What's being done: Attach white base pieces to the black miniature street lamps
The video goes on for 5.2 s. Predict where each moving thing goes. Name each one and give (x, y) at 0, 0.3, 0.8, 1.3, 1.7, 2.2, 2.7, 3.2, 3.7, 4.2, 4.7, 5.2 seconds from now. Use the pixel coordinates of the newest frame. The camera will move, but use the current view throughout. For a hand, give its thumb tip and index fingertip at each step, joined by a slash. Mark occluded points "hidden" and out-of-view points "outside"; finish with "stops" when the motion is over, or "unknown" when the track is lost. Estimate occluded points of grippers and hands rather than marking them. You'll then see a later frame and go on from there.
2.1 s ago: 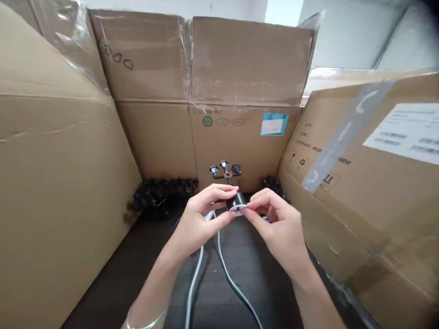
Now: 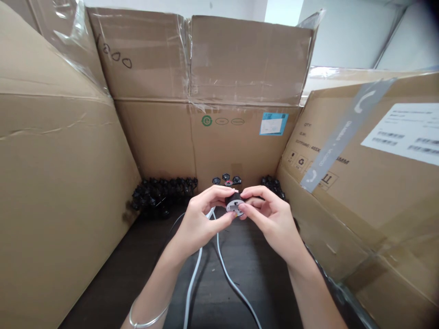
black miniature street lamp: (230, 190) (229, 191) (234, 186) (236, 175) (234, 174) (235, 175) (237, 186) (235, 200) (239, 207) (241, 210) (236, 209) (232, 210)
round white base piece: (235, 207) (235, 205) (236, 202) (238, 202) (238, 200) (237, 198) (237, 196) (235, 199) (238, 198) (241, 202) (235, 200) (232, 201)
left hand: (236, 213)/(237, 196) (237, 211)/(237, 195) (239, 208)/(242, 188) (237, 204)/(234, 179) (232, 204)/(235, 186) (234, 204)/(236, 187) (233, 202)/(234, 182) (234, 202)/(236, 194) (238, 203)/(239, 195) (246, 208)/(252, 196) (232, 197)/(243, 195) (231, 199)/(240, 194)
right hand: (241, 204)/(243, 198) (240, 201)/(242, 196) (241, 200)/(247, 201) (242, 202)/(243, 186) (242, 204)/(241, 187) (246, 201)/(241, 187) (244, 199)/(239, 185) (234, 203)/(235, 193) (245, 196)/(239, 195) (249, 198)/(247, 204) (241, 195)/(241, 202) (238, 199)/(235, 203)

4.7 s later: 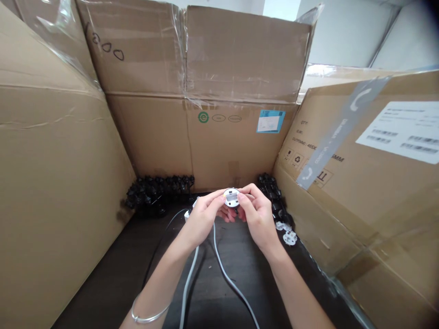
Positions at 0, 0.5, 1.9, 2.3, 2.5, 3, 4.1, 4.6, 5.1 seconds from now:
black miniature street lamp: (233, 207) (229, 208) (231, 183) (227, 175) (225, 171) (217, 180) (211, 192) (201, 190) (152, 191)
left hand: (229, 195)/(240, 193) (227, 196)/(236, 192) (228, 196)/(235, 188) (227, 194)/(234, 183) (225, 193)/(225, 183) (221, 194)/(223, 189) (214, 207)/(214, 206) (206, 202)/(208, 202) (155, 194)/(151, 193)
right hand: (238, 193)/(237, 200) (234, 197)/(231, 200) (230, 206)/(222, 188) (232, 204)/(223, 190) (231, 205)/(226, 193) (228, 207)/(225, 197) (222, 216)/(215, 220) (214, 219)/(206, 201) (214, 217)/(208, 202)

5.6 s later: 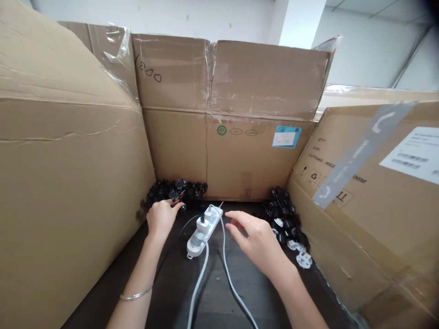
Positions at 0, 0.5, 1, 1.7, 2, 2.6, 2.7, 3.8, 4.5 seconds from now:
black miniature street lamp: (178, 196) (178, 208) (180, 208) (179, 206) (179, 206) (179, 206) (180, 207) (179, 211) (178, 210)
left hand: (181, 203)/(175, 204) (182, 215)/(179, 214) (183, 215)/(179, 213) (182, 213)/(178, 211) (182, 213)/(179, 211) (182, 214)/(178, 212) (182, 215)/(179, 212) stops
right hand: (230, 225)/(225, 217) (234, 226)/(228, 219) (234, 225)/(228, 220) (234, 226)/(227, 221) (234, 226)/(228, 220) (255, 214)/(249, 217) (266, 209)/(261, 213) (264, 211)/(260, 215) (267, 213)/(263, 216)

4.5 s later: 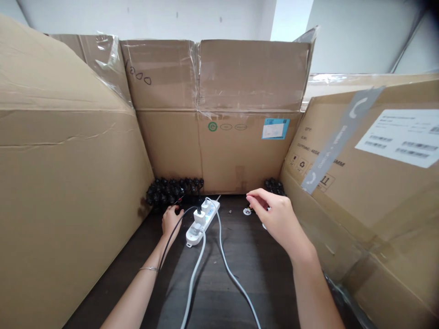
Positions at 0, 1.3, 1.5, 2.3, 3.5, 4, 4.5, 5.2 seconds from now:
black miniature street lamp: (177, 205) (177, 213) (176, 214) (180, 206) (181, 200) (181, 200) (181, 200) hidden
black miniature street lamp: hidden hidden hidden hidden hidden (279, 198) (257, 175) (221, 186)
round white base piece: hidden hidden hidden hidden hidden hidden (260, 200) (222, 206)
left hand: (183, 209)/(180, 208) (184, 221)/(180, 219) (184, 221)/(181, 221) (184, 211)/(180, 209) (184, 210)/(176, 208) (165, 183)/(168, 190) (244, 197)/(242, 185) (224, 186)/(229, 182)
right hand: (250, 199)/(247, 202) (247, 200)/(244, 203) (247, 200)/(245, 203) (261, 196)/(258, 198) (271, 211)/(272, 208) (278, 202)/(284, 199) (261, 186)/(269, 188) (231, 214)/(232, 193)

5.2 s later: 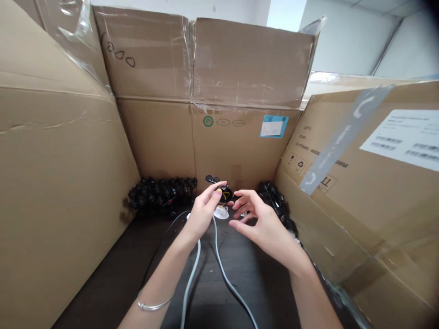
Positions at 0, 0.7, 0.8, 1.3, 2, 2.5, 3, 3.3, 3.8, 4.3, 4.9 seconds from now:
black miniature street lamp: (220, 188) (219, 189) (220, 189) (218, 189) (219, 184) (216, 179) (219, 181) (218, 179) (208, 184) (208, 182) (212, 185)
round white base piece: (221, 212) (229, 208) (231, 207) (232, 205) (233, 206) (235, 204) (236, 204) (238, 202) (235, 204) (231, 207) (224, 212)
left hand: (224, 189)/(228, 183) (227, 192)/(230, 185) (228, 193)/(231, 186) (228, 195)/(231, 185) (229, 197)/(232, 185) (230, 201)/(225, 186) (230, 200)/(231, 187) (228, 197)/(231, 181) (226, 196)/(230, 180) (222, 191)/(222, 185) (217, 189)/(229, 191)
right hand: (233, 221)/(233, 197) (238, 206)/(233, 209) (239, 205)/(234, 207) (243, 202)/(237, 204) (242, 202)/(239, 202) (242, 202)/(240, 203) (242, 203)/(238, 201) (244, 200)/(241, 198) (245, 202)/(237, 200) (243, 205)/(231, 204) (236, 211)/(227, 212)

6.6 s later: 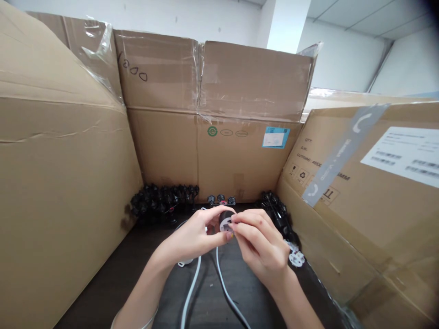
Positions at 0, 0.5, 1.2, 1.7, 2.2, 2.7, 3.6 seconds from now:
black miniature street lamp: (224, 209) (224, 205) (227, 207) (233, 201) (233, 196) (232, 201) (233, 203)
round white base piece: (227, 226) (227, 221) (228, 218) (232, 216) (233, 214) (237, 218) (245, 220)
left hand: (236, 234)/(239, 218) (232, 227)/(230, 204) (231, 219)/(227, 211) (236, 218)/(232, 211) (234, 218)/(230, 207) (236, 223)/(231, 212) (243, 225)/(243, 208)
right hand: (238, 230)/(230, 232) (230, 228)/(229, 211) (231, 224)/(227, 213) (235, 221)/(234, 211) (237, 219)/(234, 204) (237, 216)/(235, 207) (246, 217)/(244, 216)

